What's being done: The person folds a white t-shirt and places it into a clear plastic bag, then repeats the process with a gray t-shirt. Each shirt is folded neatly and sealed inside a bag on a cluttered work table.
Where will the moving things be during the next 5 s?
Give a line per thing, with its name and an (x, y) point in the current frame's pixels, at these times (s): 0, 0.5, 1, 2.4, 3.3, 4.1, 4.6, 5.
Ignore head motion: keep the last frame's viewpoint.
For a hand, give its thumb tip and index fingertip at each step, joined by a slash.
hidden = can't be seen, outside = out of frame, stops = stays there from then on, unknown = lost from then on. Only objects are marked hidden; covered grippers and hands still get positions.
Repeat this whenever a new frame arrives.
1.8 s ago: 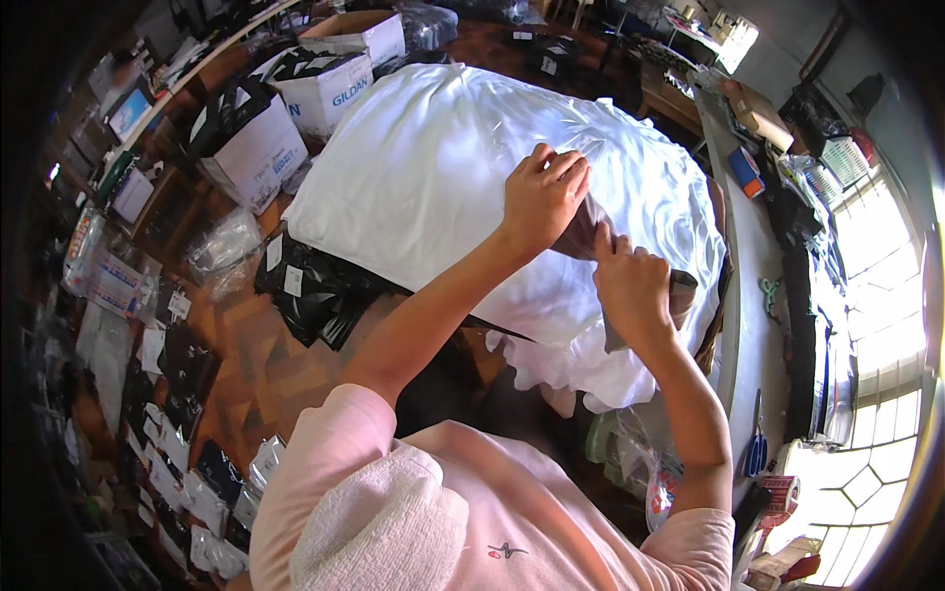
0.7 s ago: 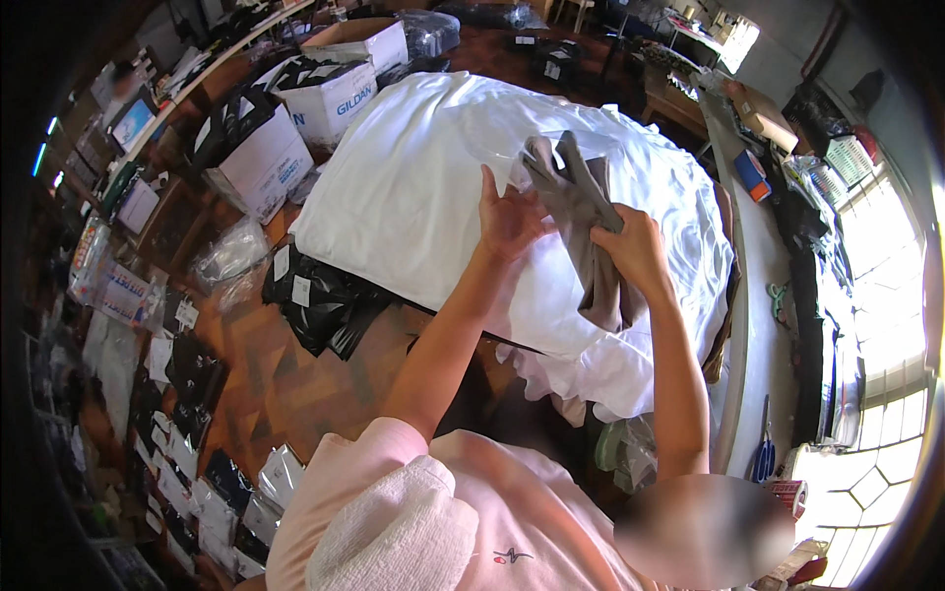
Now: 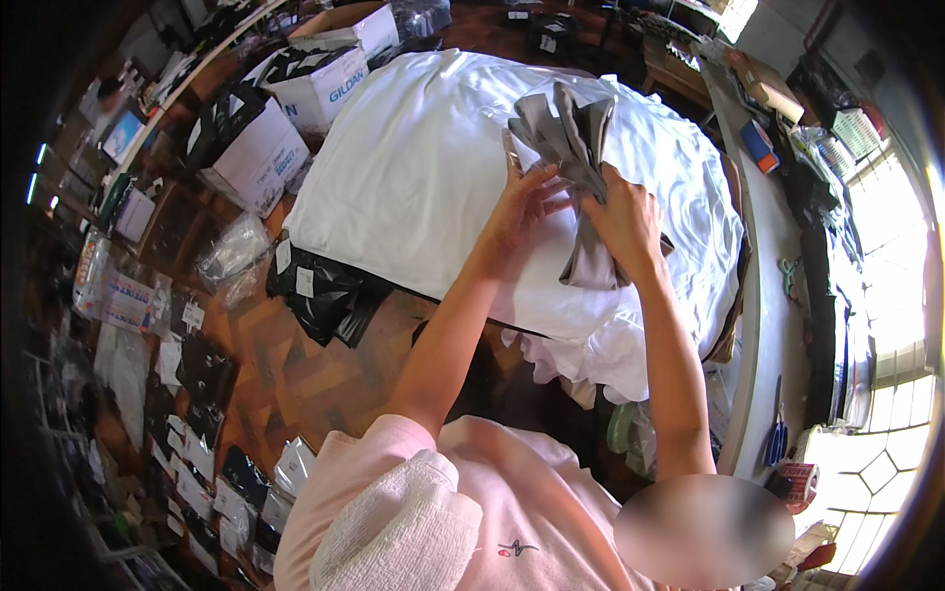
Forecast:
gray t-shirt: (582, 174) (598, 194) (599, 210) (588, 183) (513, 147) (522, 131) (524, 150) (524, 150)
clear plastic bag: (554, 148) (561, 158) (563, 127) (550, 128) (516, 152) (527, 160) (537, 177) (536, 176)
left hand: (531, 157)/(551, 149) (520, 142)/(491, 155) (600, 161)/(605, 154) (487, 146)/(519, 155) (487, 179)/(519, 162) (515, 192)/(558, 192) (499, 271)/(507, 287) (492, 264)/(508, 270)
right hand: (588, 199)/(603, 189) (603, 211)/(615, 199) (588, 201)/(600, 196) (637, 245)/(625, 234) (548, 182)/(545, 172) (550, 166)/(551, 157) (547, 278)/(539, 265) (522, 278)/(516, 267)

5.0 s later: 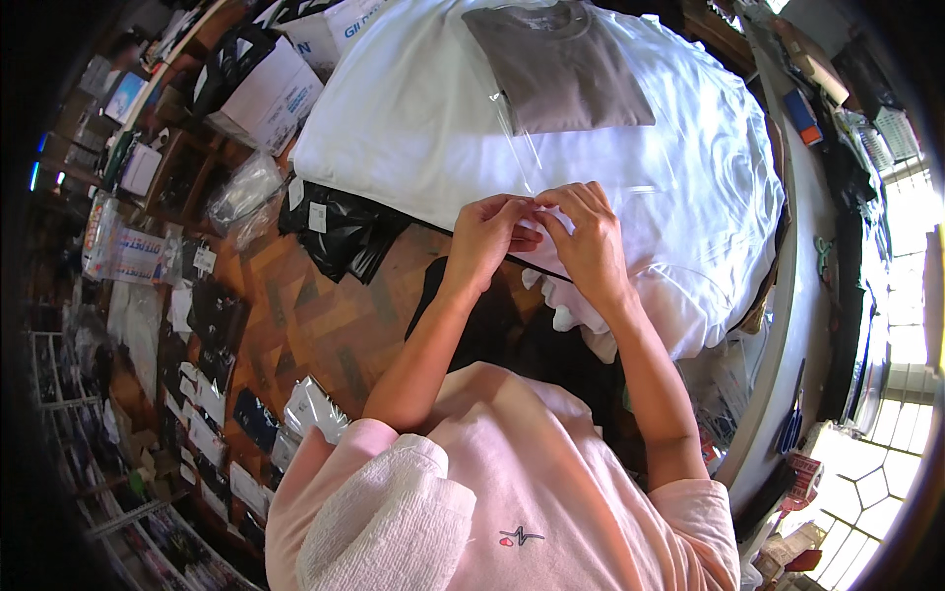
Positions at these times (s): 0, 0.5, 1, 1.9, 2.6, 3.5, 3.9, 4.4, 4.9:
gray t-shirt: (563, 68) (563, 68) (563, 68) (563, 68) (563, 68) (563, 68) (563, 68) (551, 76) (569, 101)
clear plastic bag: (573, 106) (570, 107) (567, 106) (571, 108) (569, 110) (545, 128) (545, 128) (553, 93) (581, 74)
left hand: (519, 197)/(536, 206) (516, 193)/(530, 207) (517, 195)/(528, 207) (519, 198)/(531, 207) (516, 196)/(529, 204) (403, 193)/(414, 208) (453, 177)/(463, 155) (452, 91)/(464, 78) outside
right hand: (552, 215)/(546, 203) (548, 225)/(540, 207) (547, 226)/(539, 206) (546, 220)/(542, 206) (677, 268)/(675, 260) (700, 382)/(703, 385) (651, 230)/(642, 194) (677, 151)/(668, 130) (757, 46)/(744, 22)

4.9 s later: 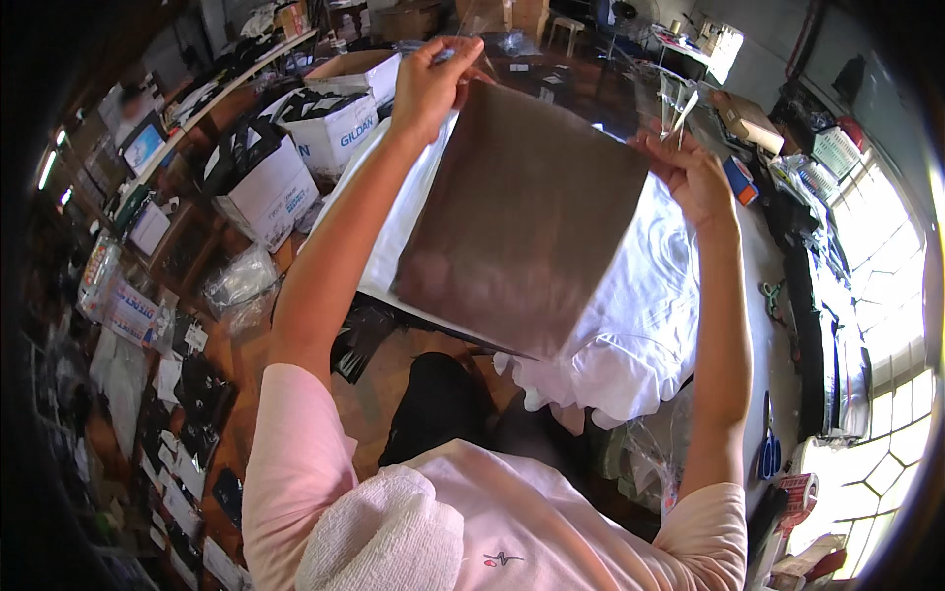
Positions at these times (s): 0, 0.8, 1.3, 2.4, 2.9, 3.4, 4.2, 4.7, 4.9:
gray t-shirt: (520, 214) (566, 241) (568, 245) (567, 256) (566, 265) (565, 269) (563, 274) stops
clear plastic bag: (529, 192) (561, 266) (563, 268) (565, 270) (565, 279) (565, 278) (560, 275) stops
left hand: (480, 43)/(479, 53) (488, 318)/(503, 307) (494, 318)/(509, 307) (488, 316)/(486, 318) (501, 350)/(499, 344) (496, 322)/(497, 333) (492, 330)/(490, 343) (545, 321)/(532, 275) (545, 327)/(533, 282)
right hand: (654, 139)/(647, 120) (634, 338)/(630, 326) (628, 342)/(619, 321) (657, 318)/(648, 327) (664, 355)/(658, 355) (663, 319)/(657, 338) (646, 310)/(655, 336) (620, 296)/(636, 262) (603, 325)/(623, 292)

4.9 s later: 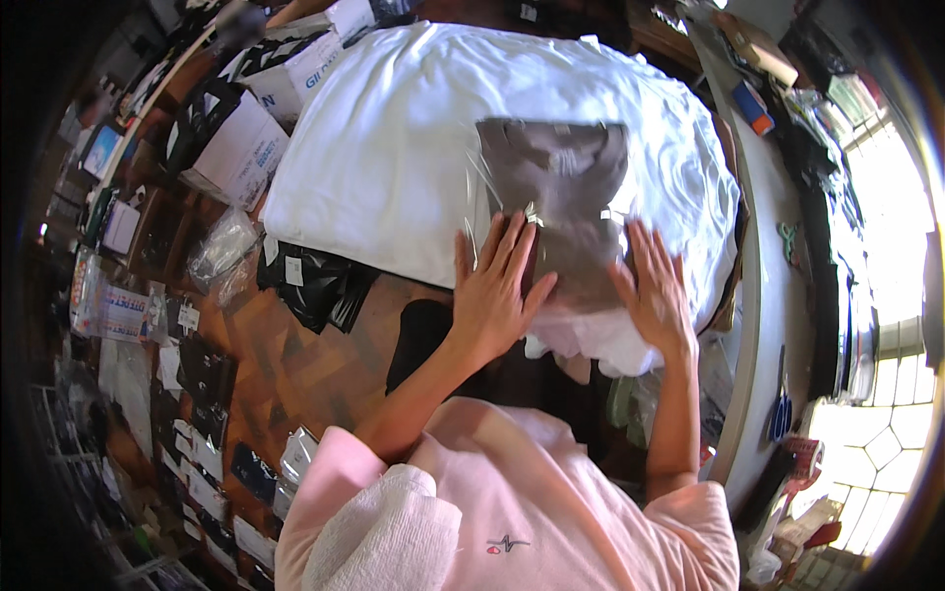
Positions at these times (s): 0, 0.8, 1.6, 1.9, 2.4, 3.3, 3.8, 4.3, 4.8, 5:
gray t-shirt: (561, 210) (503, 274) (306, 388) (336, 367) (364, 348) stops
clear plastic bag: (558, 210) (504, 277) (306, 388) (335, 365) (364, 348) stops
white t-shirt: (465, 163) (465, 163) (465, 163) (465, 163) (465, 163) (465, 163) (465, 163) (560, 162) (458, 178) (605, 240)
left hand: (548, 274)/(531, 221) (448, 268)/(449, 258) (297, 381)/(295, 370) (318, 368)/(314, 352) (282, 298)/(264, 303) (595, 138)/(584, 102) (588, 136)/(582, 101) (591, 222)/(590, 177) (424, 173)/(402, 151) (361, 127)/(355, 105)
right hand: (615, 270)/(638, 229) (598, 268)/(614, 237) (614, 257)/(616, 241) (620, 258)/(623, 241) (614, 256)/(616, 239) (783, 338)/(801, 316) (856, 348)/(861, 339) (690, 148)/(705, 148) (655, 321)/(648, 299) (803, 301)/(808, 279)

